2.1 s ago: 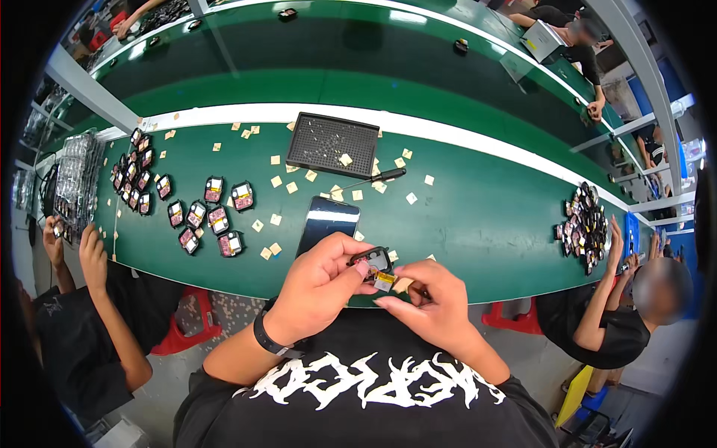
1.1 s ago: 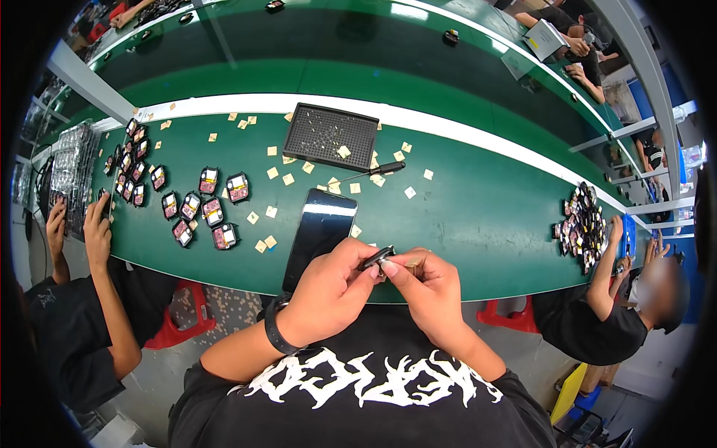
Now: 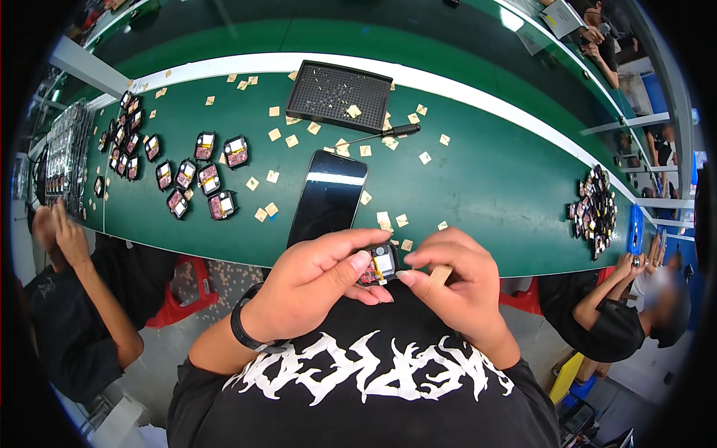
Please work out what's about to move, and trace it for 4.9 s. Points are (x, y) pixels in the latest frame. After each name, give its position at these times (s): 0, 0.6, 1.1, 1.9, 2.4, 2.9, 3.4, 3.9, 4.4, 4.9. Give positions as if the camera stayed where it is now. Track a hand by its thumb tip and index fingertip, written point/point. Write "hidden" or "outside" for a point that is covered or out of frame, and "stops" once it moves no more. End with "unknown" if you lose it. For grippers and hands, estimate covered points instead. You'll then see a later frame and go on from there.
small black electronic module with pink board: (376, 264) (387, 277) (261, 201) (208, 144) hidden hidden hidden hidden hidden hidden
metal tweezers: (431, 270) (411, 336) (435, 252) (474, 225) hidden hidden hidden hidden hidden hidden
heap of small black electronic modules: (593, 211) (593, 211) (593, 211) (593, 211) (593, 211) (593, 211) (593, 211) (583, 211) (581, 210) (566, 215)
left hand: (361, 256)/(385, 240) (368, 281)/(392, 252) (266, 202)/(270, 189) (210, 147)/(200, 132) (373, 209)/(376, 167) (416, 174)/(420, 152) (551, 191)/(564, 163) (597, 202)/(601, 189) (594, 209)/(595, 201) (580, 206)/(581, 198)
right hand: (405, 276)/(408, 255) (389, 306)/(388, 298) (421, 262)/(424, 249) (493, 214)/(487, 235) (514, 225)/(499, 210) (575, 244)/(585, 242) (594, 227)/(604, 226) (585, 229)/(602, 224) (572, 234)/(597, 219) (556, 235)/(586, 215)

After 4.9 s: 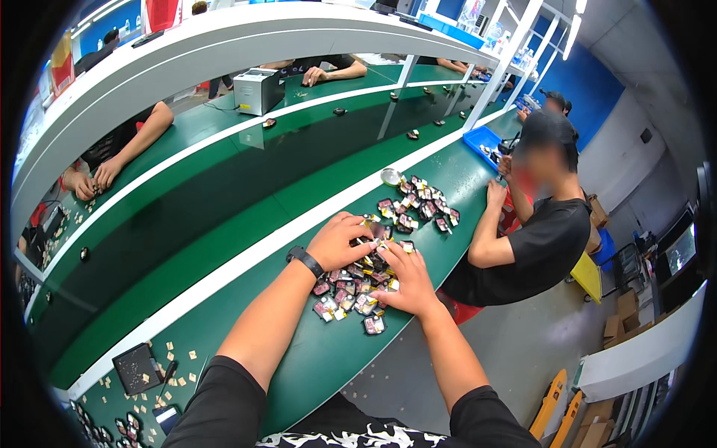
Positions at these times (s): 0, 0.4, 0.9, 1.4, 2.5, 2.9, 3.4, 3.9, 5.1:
metal tweezers: hidden (199, 383) (199, 383) (199, 383) (199, 383) (199, 383) (199, 383) (177, 386) (194, 430)
heap of small black electronic modules: (358, 278) (335, 304) (304, 320) (264, 346) (227, 360) stops
small black electronic module with pink board: hidden hidden hidden hidden (292, 259) (295, 259) (191, 435) (168, 435) (155, 434)
left hand: (371, 249)/(369, 238) (341, 266)/(339, 256) (307, 281)/(309, 267) (273, 300)/(273, 288) (163, 404)/(153, 374) outside (189, 438)/(186, 419) (170, 441)/(160, 420) (154, 440)/(147, 423)
right hand: (374, 296)/(382, 250) (336, 307)/(350, 269) (306, 317)/(320, 284) (275, 335)/(280, 307) (293, 271)/(304, 249) (293, 266)/(296, 246) (201, 425)/(181, 404) (179, 389)/(177, 386) (197, 441)/(196, 439)

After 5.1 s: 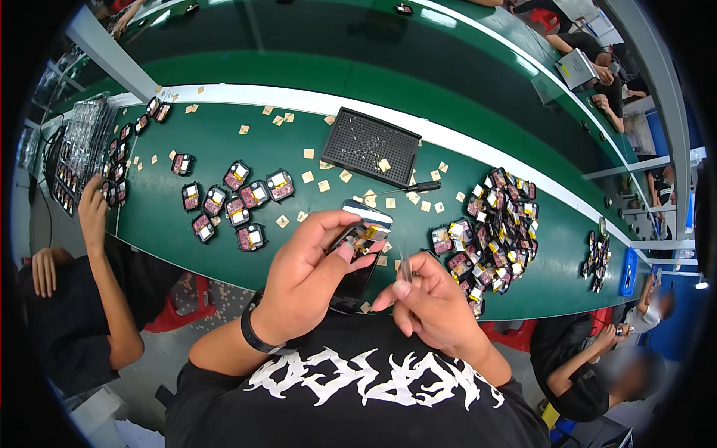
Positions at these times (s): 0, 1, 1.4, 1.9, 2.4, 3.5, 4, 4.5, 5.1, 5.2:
metal tweezers: (404, 267) (400, 259) (432, 263) (420, 268) (426, 276) (432, 266) (472, 276) (429, 260) (433, 260) (438, 261)
small black electronic module with pink board: (358, 240) (367, 246) (371, 251) (380, 262) (388, 261) (367, 258) (252, 214) (227, 215) (269, 245) (274, 250)
left hand: (349, 247)/(358, 217) (357, 248)/(374, 224) (370, 257)/(384, 227) (376, 275)/(391, 242) (382, 272)/(401, 247) (367, 248)/(384, 237) (260, 215)/(263, 193) (235, 216)/(227, 195) (253, 269)/(259, 218) (257, 274)/(268, 222)
right hand: (399, 281)/(396, 277) (394, 274)/(400, 276) (415, 281)/(423, 259) (404, 277)/(405, 261) (403, 279)/(407, 268) (417, 280)/(424, 270) (465, 279)/(471, 272) (451, 267)/(445, 250) (452, 258)/(448, 248) (453, 259)/(450, 250)

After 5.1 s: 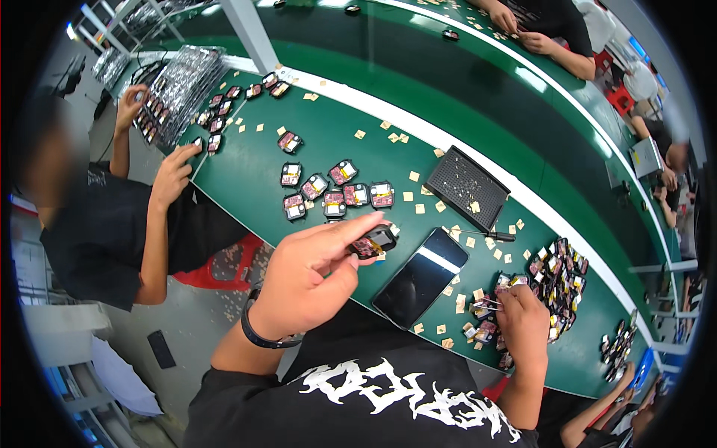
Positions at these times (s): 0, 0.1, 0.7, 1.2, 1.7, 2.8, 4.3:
metal tweezers: (487, 305) (491, 306) (494, 327) (438, 354) (468, 344) (510, 345) (521, 356)
small black electronic module with pink board: (373, 241) (379, 246) (317, 181) (322, 177) stops
small black electronic module with pink board: hidden hidden (499, 330) (454, 313) (453, 304) (496, 335) (510, 345)
left hand: (347, 257)/(370, 215) (351, 263)/(380, 221) (318, 182)/(315, 165) (436, 284)/(452, 274) (449, 313)/(462, 312) (495, 349)/(495, 335) (506, 352)/(510, 347)
right hand: (503, 307)/(503, 298) (504, 309)/(505, 299) (494, 327)/(498, 319) (461, 343)/(459, 328) (467, 344)/(479, 325) (511, 352)/(516, 350) (514, 361)/(516, 354)

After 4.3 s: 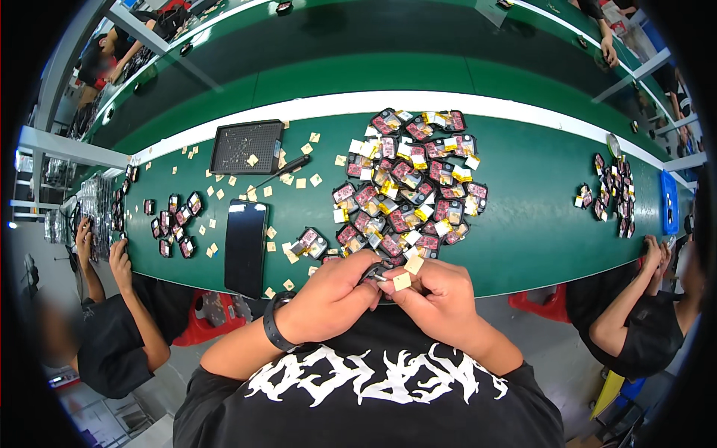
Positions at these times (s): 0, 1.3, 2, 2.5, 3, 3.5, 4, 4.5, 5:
metal tweezers: (401, 279) (399, 246) (390, 245) (379, 236) (355, 224) (350, 225) (344, 226) (339, 227) (329, 224)
small black electronic module with pink board: (374, 272) (265, 267) (203, 258) (195, 250) (184, 234) (170, 204) (165, 194) stops
small black electronic module with pink board: hidden hidden hidden hidden hidden hidden (343, 226) (327, 230) (275, 235)
left hand: (373, 283)/(385, 273) (298, 279)/(309, 258) (236, 284)/(243, 221) (243, 273)/(229, 217) (205, 246)/(197, 213) (180, 207)/(177, 198) (202, 220)/(193, 202) (259, 240)/(269, 214) (270, 244)/(281, 209)
right hand: (391, 289)/(391, 280) (376, 264)/(381, 258) (369, 260)/(379, 260) (363, 250)/(373, 252) (361, 233)/(346, 206) (357, 232)/(337, 204) (357, 227)/(350, 205) (345, 238)/(337, 221) (318, 244)/(315, 230)

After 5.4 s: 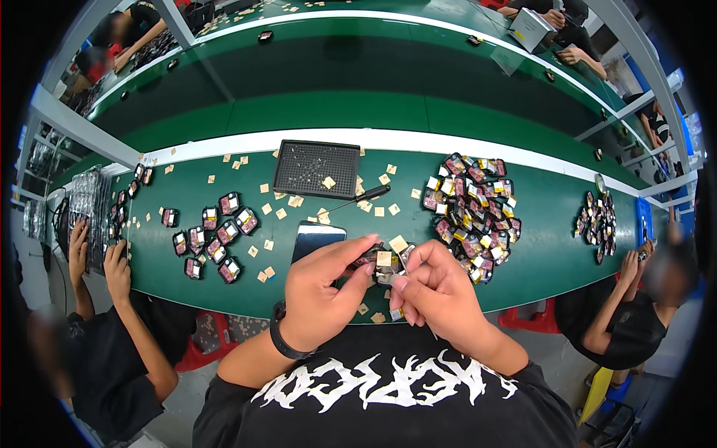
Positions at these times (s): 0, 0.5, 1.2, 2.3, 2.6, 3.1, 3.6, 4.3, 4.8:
metal tweezers: (401, 269) (396, 266) (405, 273) (404, 272) (413, 276) (431, 265) (424, 271) (423, 267) (417, 272)
small black electronic module with pink board: (374, 261) (379, 262) (369, 263) (367, 265) (368, 264) (372, 270) (373, 270) (379, 279) (372, 285)
left hand: (366, 270)/(371, 237) (367, 269)/(369, 238) (368, 275)/(367, 241) (366, 277)/(366, 244) (363, 276)/(366, 242) (363, 283)/(371, 248) (369, 278)/(377, 252) (366, 293)/(381, 262) (371, 298)/(384, 265)
right hand: (396, 281)/(406, 268) (385, 277)/(402, 266) (402, 285)/(415, 273) (402, 285)/(411, 277) (390, 297)/(398, 276) (400, 280)/(396, 271) (392, 283)/(393, 272) (387, 280)/(396, 261) (388, 282)/(387, 277)

